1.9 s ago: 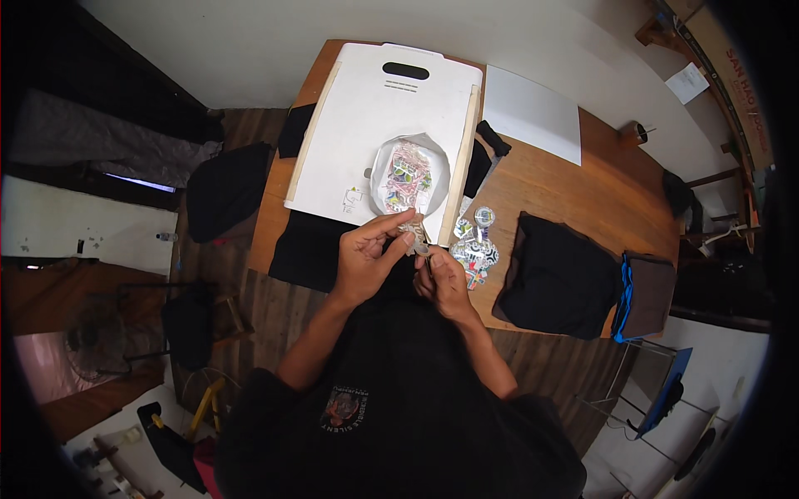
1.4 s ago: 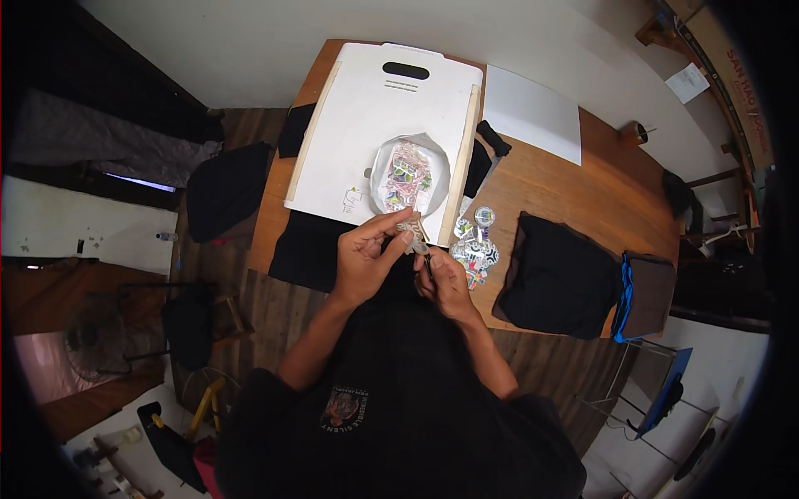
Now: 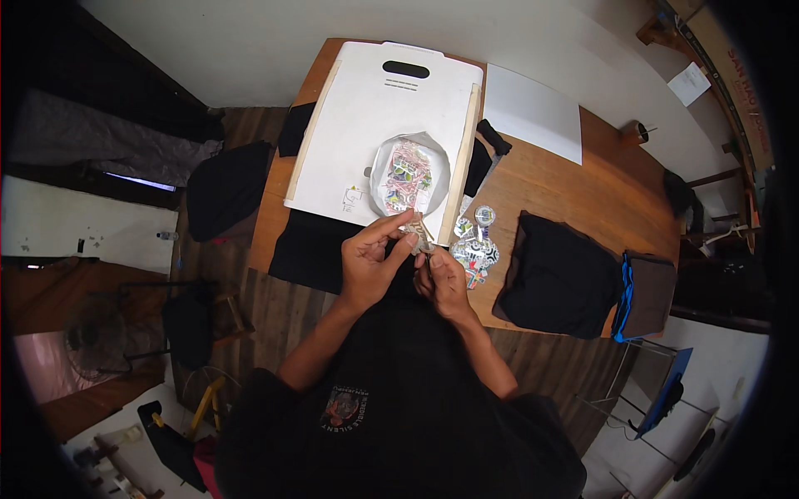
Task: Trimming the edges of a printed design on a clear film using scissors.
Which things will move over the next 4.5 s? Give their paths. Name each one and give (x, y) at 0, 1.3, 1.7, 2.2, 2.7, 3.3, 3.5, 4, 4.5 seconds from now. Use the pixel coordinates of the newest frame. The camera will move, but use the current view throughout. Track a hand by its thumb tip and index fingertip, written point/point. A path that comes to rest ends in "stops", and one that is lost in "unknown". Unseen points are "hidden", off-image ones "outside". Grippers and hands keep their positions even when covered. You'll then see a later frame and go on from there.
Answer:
small black thread scissors: (427, 259) (428, 260) (430, 260) (430, 257) (445, 228) (455, 233) (457, 235) (454, 241) (459, 237)
right hand: (432, 251)/(412, 263) (431, 253)/(411, 263) (433, 252)/(412, 262) (435, 254)/(418, 266) (437, 232)/(422, 232) (420, 234)/(419, 231) stops

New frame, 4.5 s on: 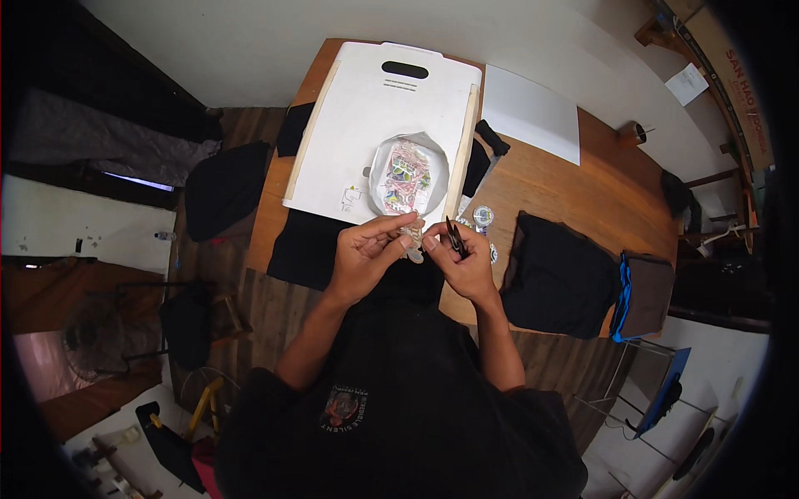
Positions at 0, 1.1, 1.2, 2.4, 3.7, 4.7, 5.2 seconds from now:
small black thread scissors: (457, 240) (456, 244) (456, 244) (422, 263) (428, 259) (426, 264) (425, 265)
right hand: (422, 238)/(421, 236) (419, 243)/(422, 238) (421, 242)/(423, 237) (429, 263)/(404, 268) (433, 256)/(410, 267) stops

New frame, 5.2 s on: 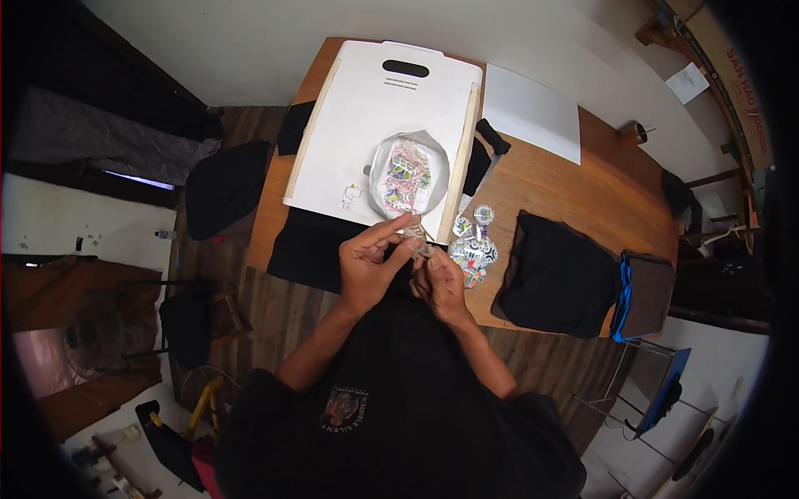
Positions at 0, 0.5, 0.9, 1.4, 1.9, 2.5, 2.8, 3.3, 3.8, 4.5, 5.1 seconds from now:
clear film with printed lettering: (418, 237) (415, 234) (414, 232) (413, 233) (414, 238) (411, 238) (410, 233) (410, 224) (400, 230) (406, 229) (405, 222)
small black thread scissors: (426, 263) (423, 262) (424, 260) (426, 257) (427, 255) (424, 256) (425, 253) (427, 238) (433, 242) (442, 226) (425, 242)
left hand: (406, 239)/(401, 206) (405, 239)/(401, 207) (405, 235)/(401, 202) (403, 233)/(403, 202) (405, 236)/(409, 206) (403, 237)/(407, 206) (403, 231)/(407, 202) (404, 220)/(408, 191) (394, 224)/(398, 198) (398, 227)/(401, 204) (396, 220)/(403, 197)
right hand: (430, 253)/(411, 264) (428, 252)/(411, 263) (429, 257)/(410, 266) (431, 257)/(411, 266) (431, 258)/(412, 268) (429, 259)/(410, 269) (429, 253)/(411, 265) (432, 243)/(414, 254) (434, 240)/(413, 242) (416, 227)/(411, 227) (426, 242)/(408, 243)

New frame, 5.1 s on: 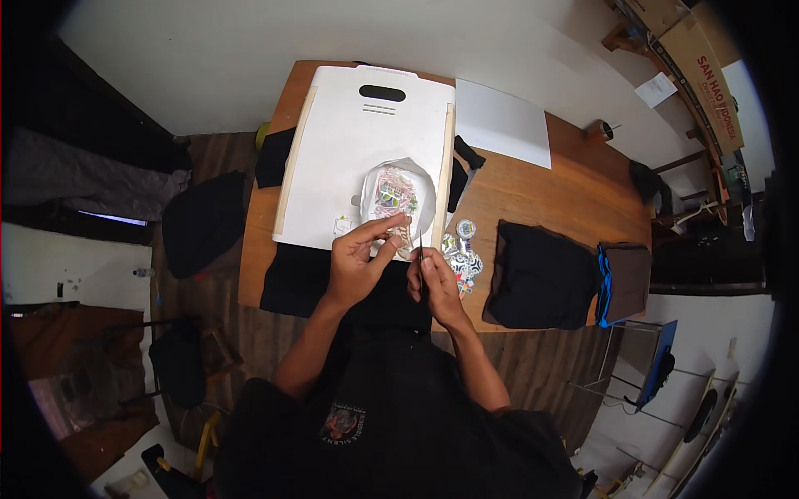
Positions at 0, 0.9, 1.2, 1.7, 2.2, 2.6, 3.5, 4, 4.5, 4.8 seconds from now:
small black thread scissors: (421, 254) (412, 261) (411, 261) (409, 263) (407, 266) stops
right hand: (423, 254)/(404, 257) (417, 270)/(398, 276) (416, 269)/(397, 278) unknown

